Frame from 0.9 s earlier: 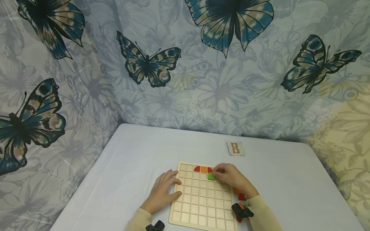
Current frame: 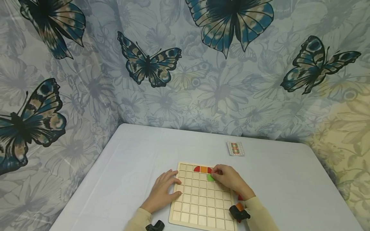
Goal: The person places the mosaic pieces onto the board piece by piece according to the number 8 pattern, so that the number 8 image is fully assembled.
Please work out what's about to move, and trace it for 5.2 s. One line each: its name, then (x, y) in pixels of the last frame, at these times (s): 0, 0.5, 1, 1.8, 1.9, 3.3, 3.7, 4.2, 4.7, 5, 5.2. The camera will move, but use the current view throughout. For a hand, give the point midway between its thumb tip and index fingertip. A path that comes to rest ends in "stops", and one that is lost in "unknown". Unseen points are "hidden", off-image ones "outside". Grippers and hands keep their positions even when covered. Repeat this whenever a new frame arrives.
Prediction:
right hand: (216, 175) (218, 171) (227, 166) (244, 164) (246, 165) (258, 184) (257, 190) (256, 194) (253, 192) (252, 193) (253, 195)

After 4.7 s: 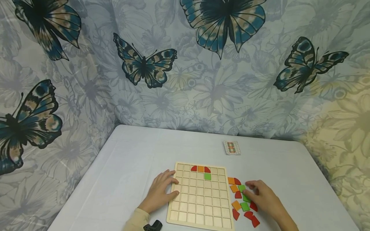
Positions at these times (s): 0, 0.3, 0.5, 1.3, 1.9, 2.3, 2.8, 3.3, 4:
green square tile: (242, 189) (242, 189) (243, 190) (238, 169) (217, 155) (205, 154) (199, 158) (197, 166) (193, 173)
right hand: (249, 189) (248, 191) (249, 193) (244, 171) (225, 157) (212, 155) (207, 159) (204, 165) (200, 171)

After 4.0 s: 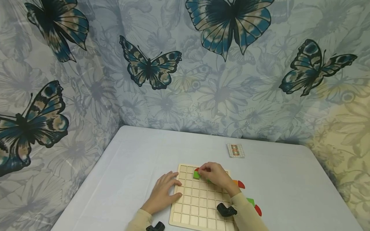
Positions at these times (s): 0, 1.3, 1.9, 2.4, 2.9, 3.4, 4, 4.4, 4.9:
red quarter-circle tile: (241, 185) (241, 185) (241, 185) (241, 185) (241, 185) (241, 185) (241, 184) (243, 184) (243, 177)
right hand: (203, 174) (204, 174) (215, 169) (230, 168) (242, 171) (245, 177) (245, 185) (246, 186) (246, 178)

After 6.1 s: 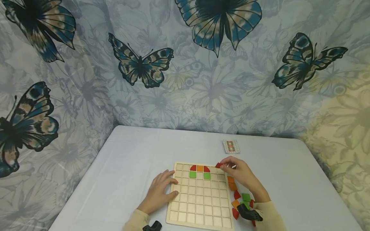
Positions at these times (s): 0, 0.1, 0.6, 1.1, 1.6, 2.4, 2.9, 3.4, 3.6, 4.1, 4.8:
red quarter-circle tile: (219, 166) (217, 168) (210, 175) (206, 182) stops
red quarter-circle tile: (237, 195) (237, 195) (237, 195) (237, 195) (237, 195) (237, 195) (237, 195) (237, 195) (237, 195) (236, 192) (238, 177)
right hand: (226, 167) (224, 168) (218, 175) (213, 180) (212, 179) (218, 171) (233, 167) (237, 175) (241, 181) (246, 190) (243, 179)

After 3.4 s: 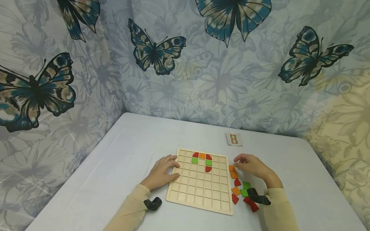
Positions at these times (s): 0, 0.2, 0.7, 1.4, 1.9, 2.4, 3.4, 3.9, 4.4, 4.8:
red quarter-circle tile: (237, 183) (237, 183) (238, 180) (240, 167) (241, 166) (237, 157) (232, 151) (224, 149) (210, 144) (201, 150)
right hand: (240, 165) (243, 170) (247, 179) (245, 169) (245, 169) (240, 160) (238, 151) (229, 150) (215, 144) (207, 150)

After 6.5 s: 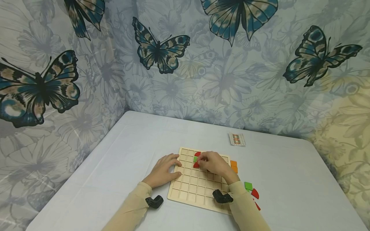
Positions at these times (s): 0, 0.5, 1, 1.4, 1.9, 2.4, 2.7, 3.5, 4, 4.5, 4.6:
right hand: (203, 163) (205, 161) (203, 167) (202, 166) (203, 164) (208, 160) (213, 160) (238, 159) (238, 162) (238, 166) (238, 166)

